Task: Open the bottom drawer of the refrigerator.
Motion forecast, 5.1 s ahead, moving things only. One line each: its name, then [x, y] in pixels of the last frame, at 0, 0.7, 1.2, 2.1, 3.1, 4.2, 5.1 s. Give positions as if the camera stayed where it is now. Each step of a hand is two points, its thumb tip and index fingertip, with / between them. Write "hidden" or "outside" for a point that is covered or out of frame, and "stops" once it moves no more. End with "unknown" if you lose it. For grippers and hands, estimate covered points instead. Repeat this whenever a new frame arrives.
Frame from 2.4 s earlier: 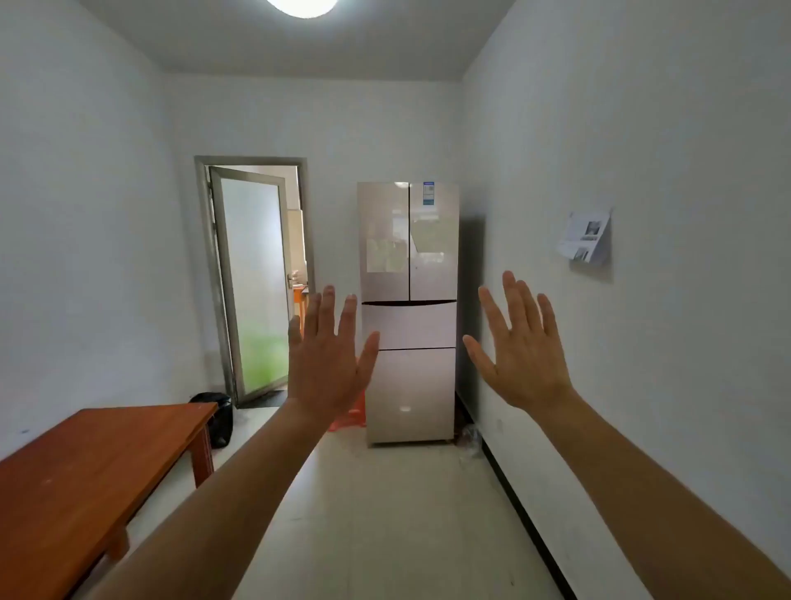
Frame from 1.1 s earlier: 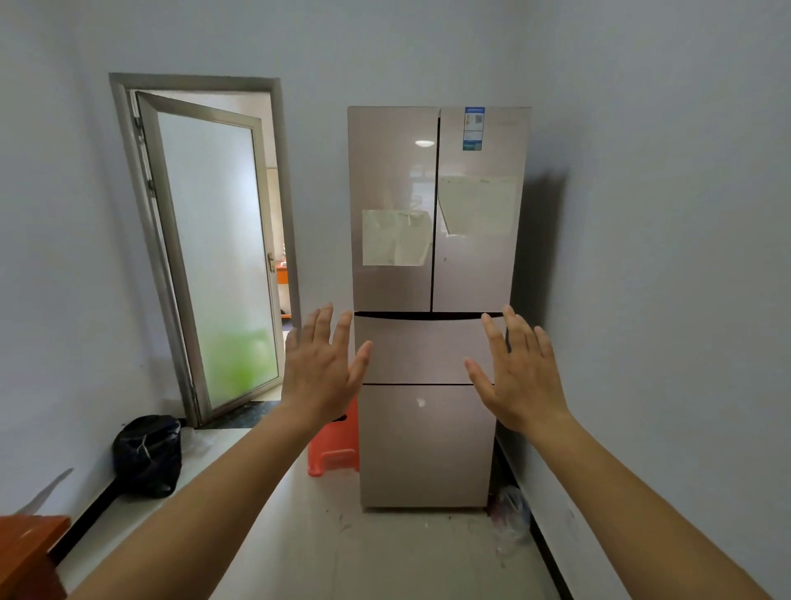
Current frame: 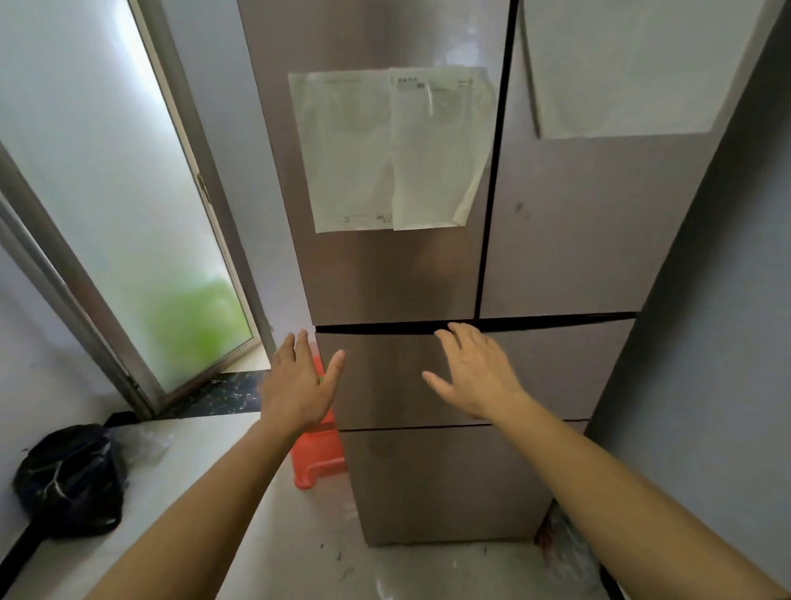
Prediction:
refrigerator compartment door: [476, 375] [475, 380] [498, 411] [659, 533] [771, 559] [687, 447] [687, 447]
clear plastic refrigerator drawer: hidden hidden [444, 354] [444, 354] [444, 354] [444, 354] [467, 381]
left hand: [340, 351]/[300, 328] [341, 328]/[329, 331] [349, 391]/[361, 401] [677, 507]/[677, 515] [631, 463]/[642, 409] [416, 335]/[433, 339] [438, 370]/[438, 385]
right hand: [424, 367]/[441, 323] [384, 366]/[404, 332] [427, 405]/[441, 367] outside/[789, 565] [789, 494]/outside [485, 340]/[483, 339] [495, 364]/[491, 376]

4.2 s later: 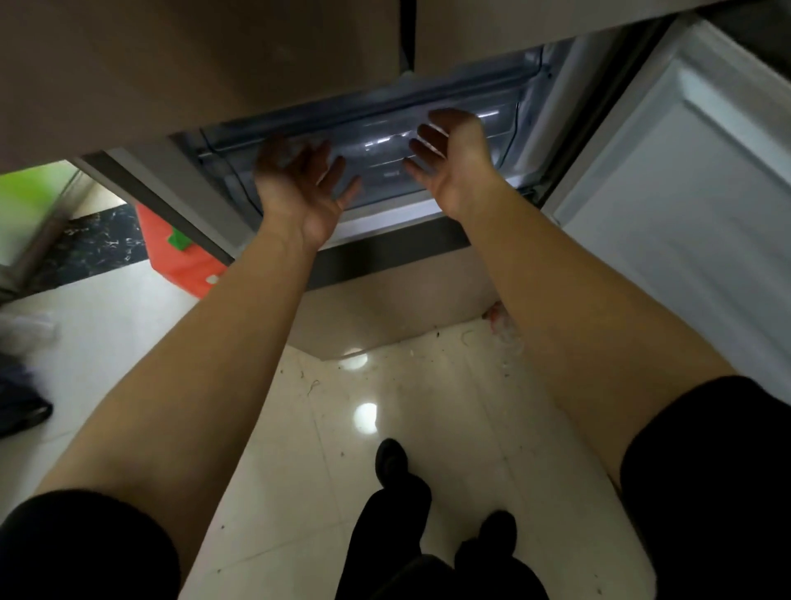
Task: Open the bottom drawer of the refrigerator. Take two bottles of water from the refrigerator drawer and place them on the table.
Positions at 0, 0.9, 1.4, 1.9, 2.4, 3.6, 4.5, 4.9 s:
clear plastic refrigerator drawer: [377, 155] [402, 207] [421, 247] [426, 242] [416, 246] stops
water bottle with red label: hidden [389, 267] [389, 267] [389, 267] [366, 259] [352, 250] [372, 224] [386, 211]
water bottle with red label: hidden hidden hidden hidden hidden [478, 226] [484, 239] [540, 236]
left hand: [289, 138]/[326, 138] [345, 209]/[353, 229] [373, 301]/[382, 327] [358, 273]/[353, 311] [357, 281]/[342, 231] [364, 239]/[349, 210] [388, 206]/[372, 174] [422, 221]/[391, 197]
right hand: [427, 124]/[423, 120] [450, 177]/[442, 194] [483, 273]/[484, 293] [490, 250]/[513, 296] [416, 282]/[425, 222] [451, 215]/[501, 164] [472, 226]/[498, 184] [588, 230]/[570, 227]

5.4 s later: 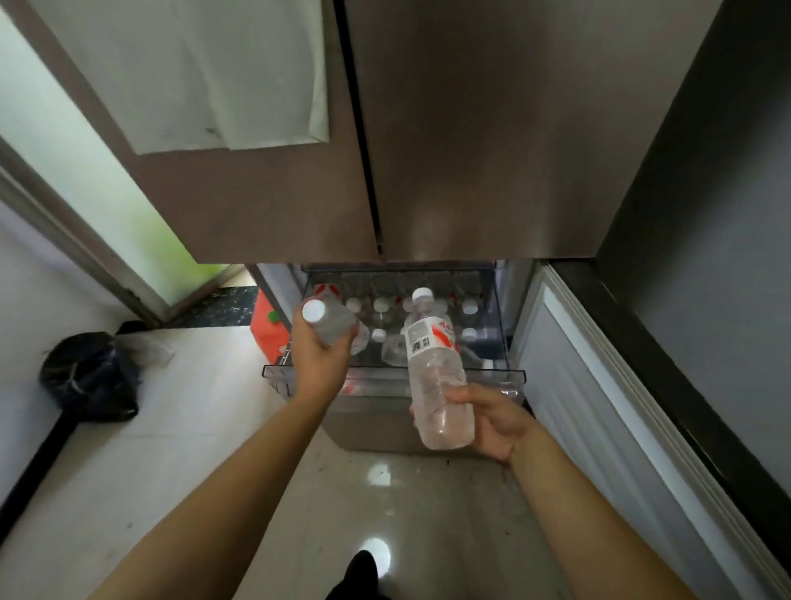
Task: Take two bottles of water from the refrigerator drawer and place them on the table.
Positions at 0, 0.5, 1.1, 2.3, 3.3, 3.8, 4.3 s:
water bottle with red label: [335, 323] [18, 500] hidden hidden hidden hidden hidden
water bottle with red label: [435, 369] [221, 448] outside hidden outside hidden hidden
left hand: [358, 327]/[322, 300] [60, 470]/outside unknown
right hand: [438, 404]/[416, 391] [195, 486]/[220, 424] outside unknown

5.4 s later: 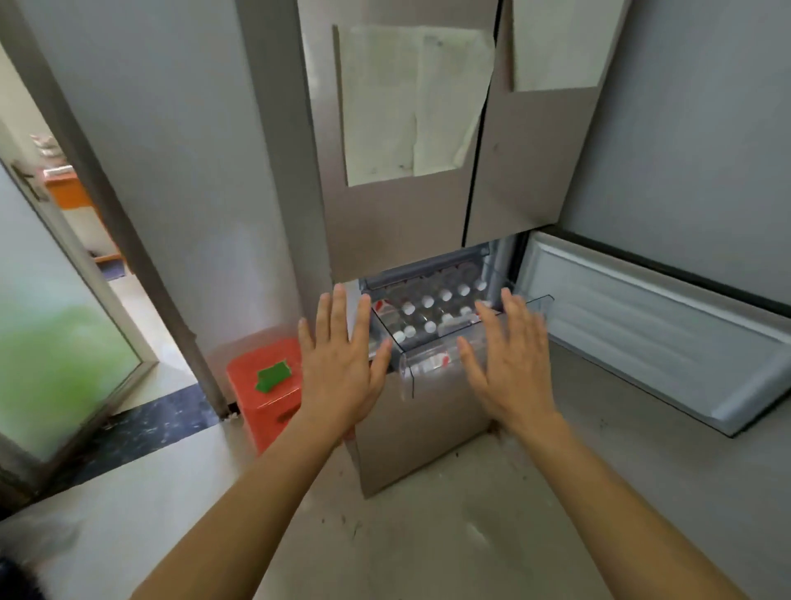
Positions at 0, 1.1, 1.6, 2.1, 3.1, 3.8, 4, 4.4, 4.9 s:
water bottle with red label: hidden [455, 344] [447, 353] [450, 309] [445, 298] [351, 357] outside hidden hidden
water bottle with red label: hidden [470, 323] [469, 337] [473, 301] [477, 294] [360, 337] [265, 538] hidden hidden
left hand: [384, 339]/[359, 300] [447, 347]/[436, 347] [432, 362]/[430, 357] [460, 315]/[444, 294] [453, 309]/[436, 286] [359, 371]/[303, 349] outside unknown
right hand: [464, 339]/[481, 307] [484, 313]/[478, 303] [488, 320]/[486, 318] [484, 295]/[478, 283] [476, 301]/[476, 278] [369, 360]/[346, 301] [278, 579]/[227, 472] unknown

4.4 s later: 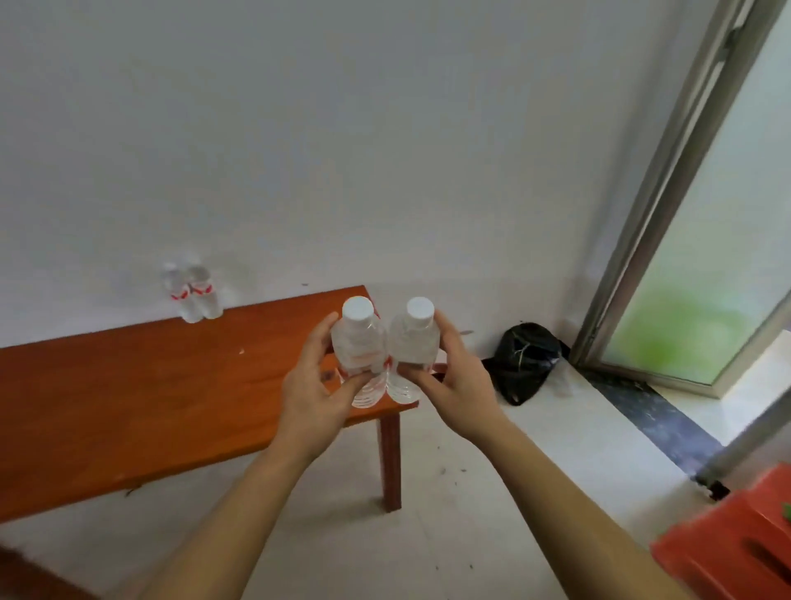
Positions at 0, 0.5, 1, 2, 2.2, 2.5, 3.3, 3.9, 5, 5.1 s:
water bottle with red label: [361, 353] [194, 284] [136, 257] [148, 279] [134, 266] [134, 266] hidden hidden hidden hidden
water bottle with red label: [412, 350] [262, 298] [228, 274] [233, 288] stops
left hand: [377, 373]/[340, 312] [208, 307]/[175, 267] [150, 274]/[129, 256] [155, 289]/[146, 278] [149, 266]/[138, 255] [163, 218]/[160, 205] [523, 331]/[539, 279] outside outside outside
right hand: [396, 365]/[427, 304] [247, 297]/[264, 260] [208, 269]/[229, 242] [219, 280]/[225, 263] [215, 260]/[221, 244] [219, 217]/[232, 202] [621, 404]/[710, 389] outside unknown

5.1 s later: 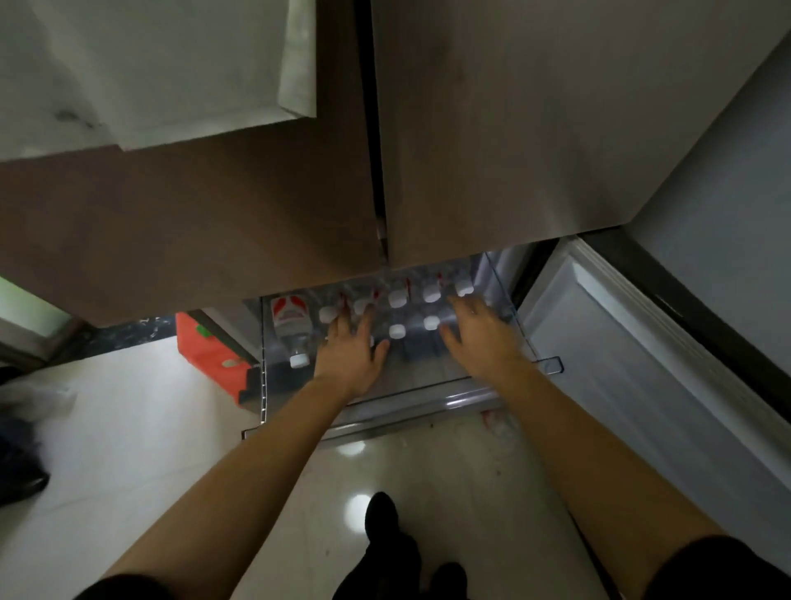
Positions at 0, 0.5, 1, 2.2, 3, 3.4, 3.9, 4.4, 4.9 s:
water bottle with red label: [362, 294] [360, 298] [358, 301] [376, 347] [349, 344] [138, 512] hidden hidden hidden
water bottle with red label: [430, 282] [425, 288] [424, 291] [427, 345] [398, 329] [227, 428] hidden hidden hidden
left hand: [385, 338]/[368, 301] [383, 321]/[374, 292] [381, 345]/[372, 325] [383, 355]/[365, 315] [377, 359]/[336, 314] [213, 489]/[94, 448] unknown
right hand: [441, 324]/[449, 292] [423, 322]/[416, 285] [420, 351]/[412, 322] [414, 354]/[429, 313] [388, 357]/[401, 300] [227, 474]/[217, 376] unknown

